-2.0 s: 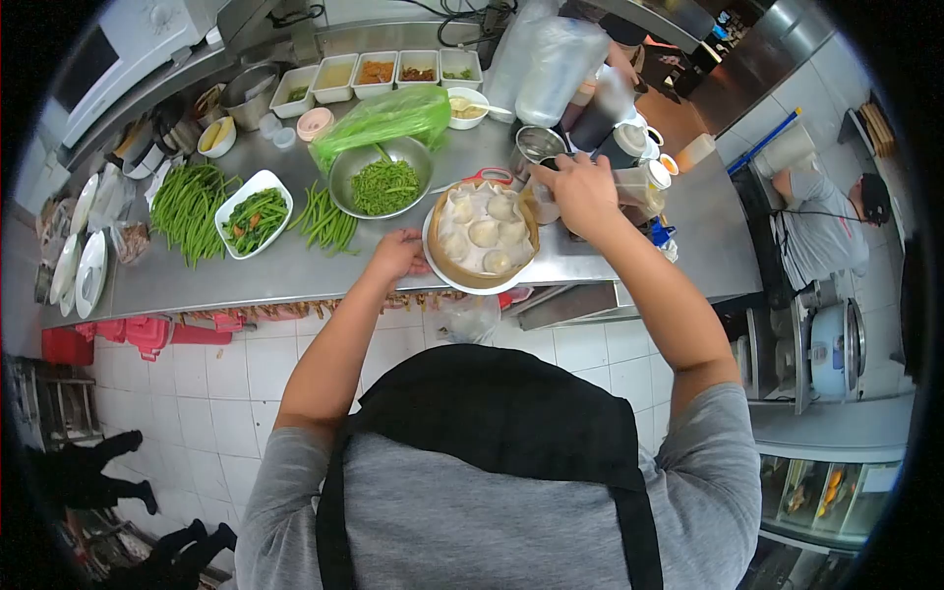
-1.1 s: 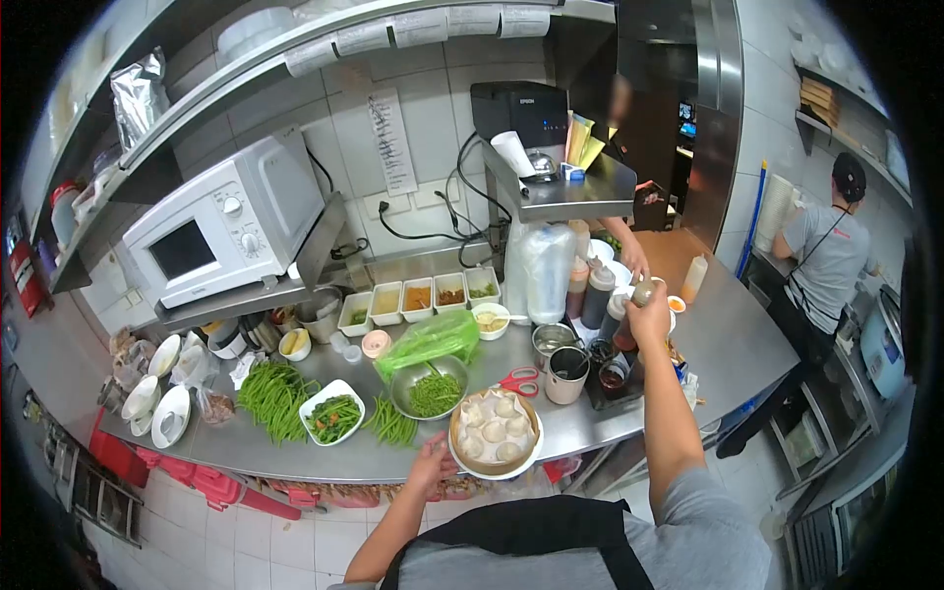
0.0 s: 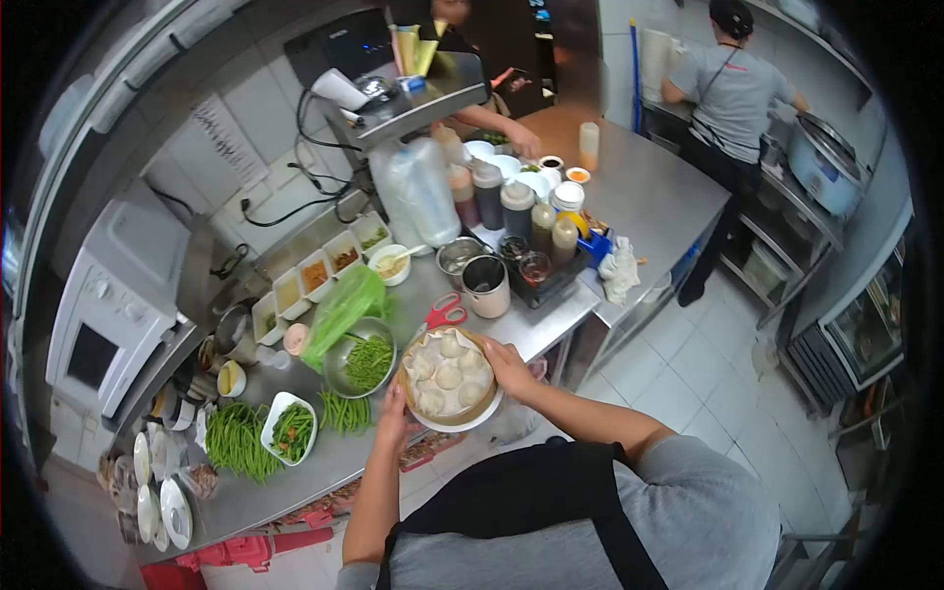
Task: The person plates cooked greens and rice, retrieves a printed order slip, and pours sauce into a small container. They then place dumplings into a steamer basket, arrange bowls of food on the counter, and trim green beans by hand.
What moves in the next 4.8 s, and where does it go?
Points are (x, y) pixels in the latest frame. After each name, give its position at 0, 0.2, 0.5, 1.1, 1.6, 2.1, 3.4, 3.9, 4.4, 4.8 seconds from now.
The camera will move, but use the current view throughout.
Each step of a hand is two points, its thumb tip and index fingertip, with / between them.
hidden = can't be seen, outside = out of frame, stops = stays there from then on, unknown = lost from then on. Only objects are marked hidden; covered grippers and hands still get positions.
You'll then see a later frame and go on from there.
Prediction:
bamboo steamer of dumplings on a white plate: (447, 376) (504, 371) (655, 288) (679, 210) (634, 161) (587, 138) stops
translucent squeeze bottle of orange sauce: (588, 145) (588, 145) (588, 145) (588, 145) (589, 132) (520, 104) (480, 210) stops
wooden clothespin: hidden hidden hidden hidden hidden hidden hidden (584, 214) (607, 209) (621, 145)
left hand: (401, 384)/(404, 374) (451, 376)/(451, 363) (614, 279)/(603, 269) (653, 188)/(641, 194) (602, 127)/(580, 114) (547, 98)/(518, 73) (521, 184)/(495, 163) (533, 311)/(500, 297) (604, 267)/(580, 258) (618, 206)/(596, 192)
right hand: (490, 346)/(482, 339) (556, 337)/(538, 330) (705, 271)/(685, 270) (706, 205)/(697, 205) (658, 156)/(652, 159) (610, 127)/(616, 131) (594, 206)/(584, 201) (593, 208)/(587, 206) (613, 204)/(611, 206) (620, 139)/(617, 137)

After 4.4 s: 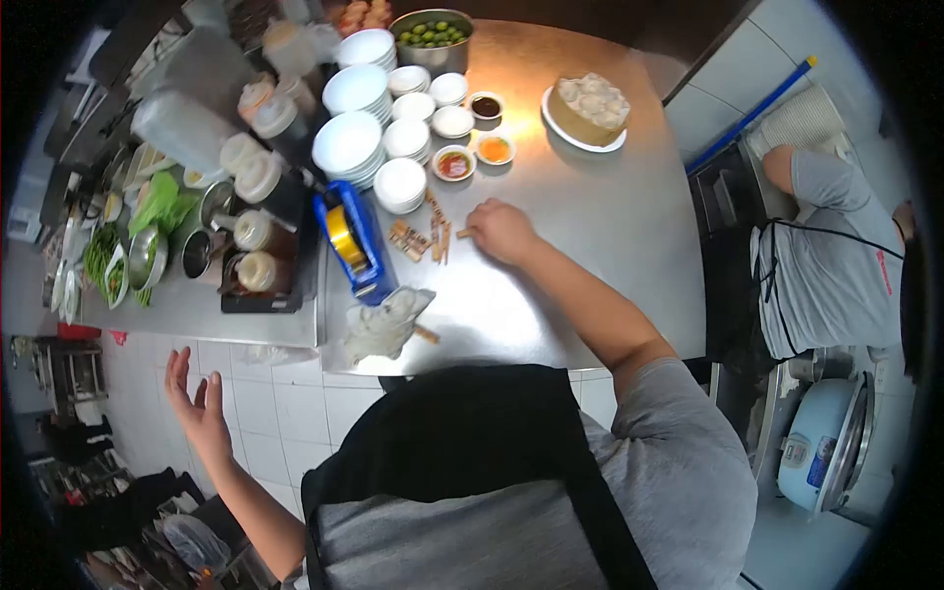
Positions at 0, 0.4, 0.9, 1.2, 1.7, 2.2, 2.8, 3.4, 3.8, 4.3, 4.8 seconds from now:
bamboo steamer of dumplings on a white plate: (588, 109) (588, 109) (588, 109) (582, 104) (571, 92) (560, 80) (560, 80) (560, 80) (560, 80) (560, 80) hidden
wooden clothespin: (465, 233) (607, 157) (636, 135) hidden hidden hidden hidden hidden hidden hidden hidden
white printed order slip: hidden hidden hidden hidden hidden hidden hidden (68, 267) (98, 229) (87, 241) (87, 241)
left hand: (210, 376)/(182, 353) (226, 343)/(190, 312) (257, 318)/(218, 275) (254, 327)/(213, 286) (199, 425)/(167, 405) (161, 501)/(149, 493) (94, 381)/(79, 363) (72, 265)/(66, 258) (102, 238)/(99, 235) (70, 284)/(65, 280) (78, 336)/(75, 332)
right hand: (480, 233)/(478, 232) (614, 148)/(613, 141) (645, 125)/(641, 139) (626, 126)/(602, 133) unknown

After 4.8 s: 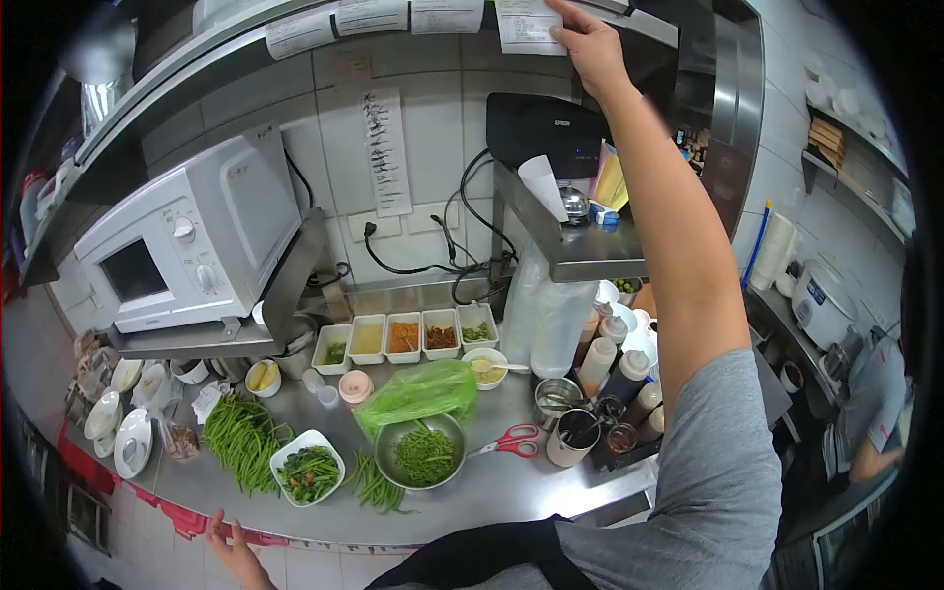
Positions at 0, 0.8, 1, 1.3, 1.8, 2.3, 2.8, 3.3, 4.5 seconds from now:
white printed order slip: (529, 27) (585, 37) (585, 38) (586, 38) (585, 39) (561, 292) (508, 492) (509, 495) (580, 31)
left hand: (231, 523)/(218, 513) (260, 534)/(241, 522) (261, 532)/(242, 519) (261, 530)/(241, 519) (260, 533)/(240, 522) (294, 529)/(275, 512) (492, 513)/(488, 500) (492, 514)/(496, 499) (451, 513)/(438, 503)
right hand: (559, 34)/(553, 5) (616, 44)/(617, 18) (619, 45)/(618, 19) (624, 42)/(617, 19) (629, 43)/(614, 18) (613, 126)/(607, 75) (520, 496)/(515, 484) (520, 497)/(516, 483) (603, 35)/(602, 17)

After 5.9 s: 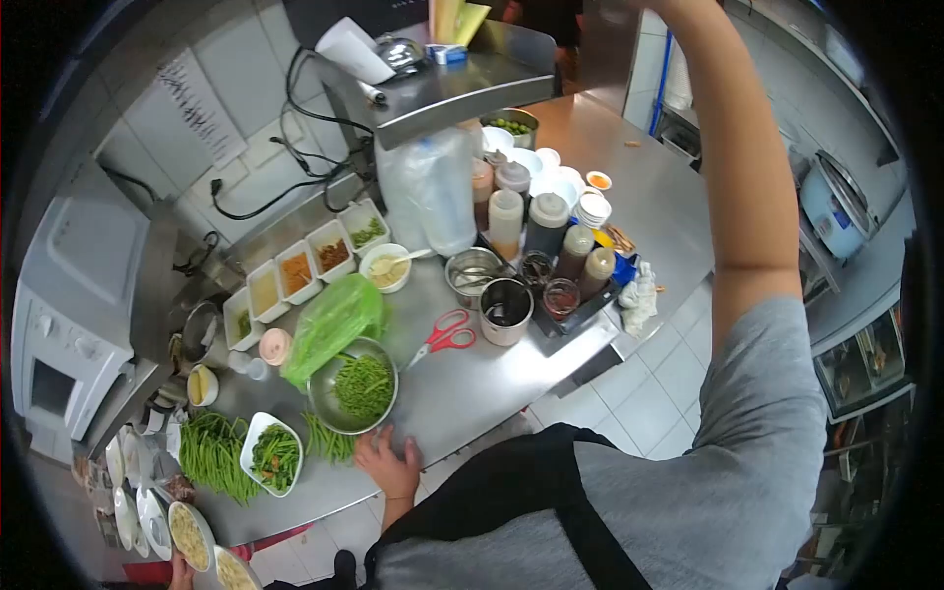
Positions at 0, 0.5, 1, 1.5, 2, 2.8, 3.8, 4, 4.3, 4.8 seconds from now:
small white sauce dish: (594, 208) (591, 206) (589, 141) (568, 152) stops
large squeeze bottle of brown sauce: hidden hidden (463, 137) (463, 137) (463, 137) (591, 69) (616, 132) (615, 131) (614, 130) (611, 149)
left hand: (409, 442)/(388, 428) (435, 412)/(414, 405) (445, 399)/(419, 402) stops
right hand: outside (595, 204)/(600, 202) (597, 141)/(598, 137) (576, 124)/(576, 125) (533, 172)/(503, 150) (593, 49)/(589, 42) (594, 138)/(589, 132) (593, 136)/(588, 133) (592, 135)/(589, 133) (596, 135)/(592, 121)

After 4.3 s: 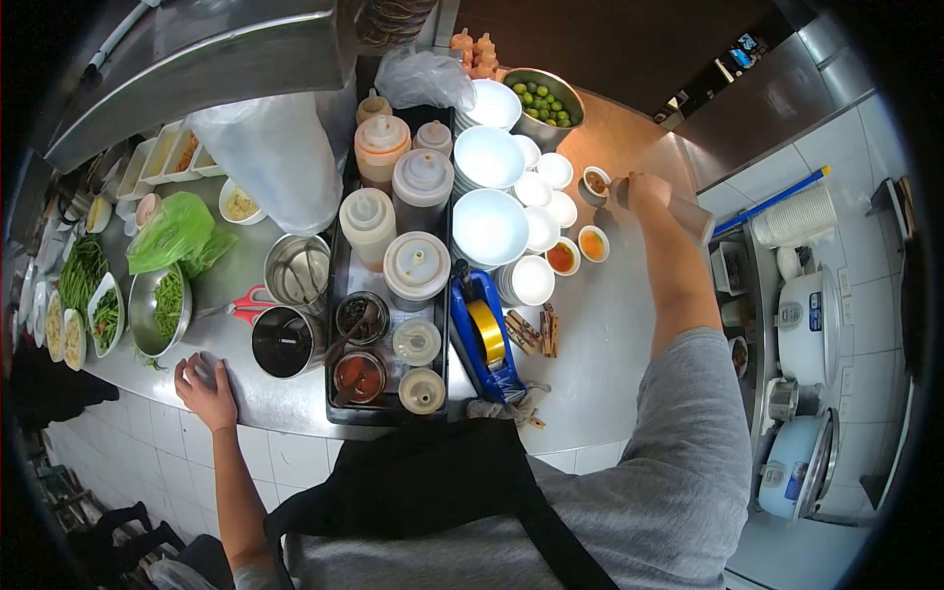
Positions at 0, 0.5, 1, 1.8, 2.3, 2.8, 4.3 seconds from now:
large squeeze bottle of brown sauce: (668, 206) (643, 224) (515, 48) (428, 89) stops
small white dish of orange sauce: (593, 243) (593, 243) (593, 243) (593, 243) (593, 212) (581, 196) (580, 196)
small white dish of red chili sauce: (562, 257) (562, 257) (562, 257) (562, 257) (562, 257) (562, 257) (610, 212)
right hand: (635, 189)/(635, 183) (638, 194)/(649, 174) (558, 25)/(584, 17) (598, 265)/(623, 224) (591, 231)/(617, 209) (590, 217)/(610, 189) (610, 220)/(640, 196)

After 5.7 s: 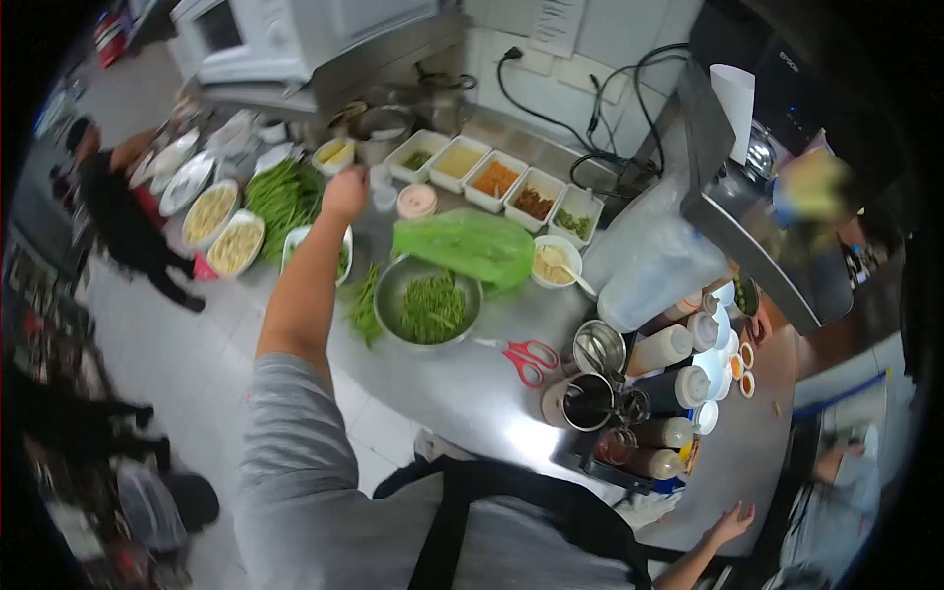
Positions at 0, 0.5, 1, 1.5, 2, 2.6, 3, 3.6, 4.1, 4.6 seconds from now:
large squeeze bottle of brown sauce: hidden hidden hidden hidden (724, 278) (729, 418) (724, 432) (731, 432) (637, 416) (554, 286)
small clear plastic cup with hinged lid: hidden hidden (368, 168) (353, 207) (428, 410) (609, 468) (625, 483) (626, 482) (515, 488) (440, 507)
left hand: (365, 183)/(363, 179) (384, 167)/(371, 155) (376, 156)/(369, 141) (351, 209)/(345, 190) (433, 427)/(419, 431) (603, 484)/(611, 432) (620, 497)/(637, 442) (619, 496)/(637, 440) (515, 506)/(504, 415) (442, 524)/(441, 468)
right hand: (740, 503)/(751, 505) (692, 589)/outside outside (754, 346)/(782, 328) (749, 272)/(782, 264) (737, 432)/(743, 410) (716, 448)/(701, 442) (724, 446)/(712, 440) (637, 475)/(654, 409) (531, 290)/(584, 266)

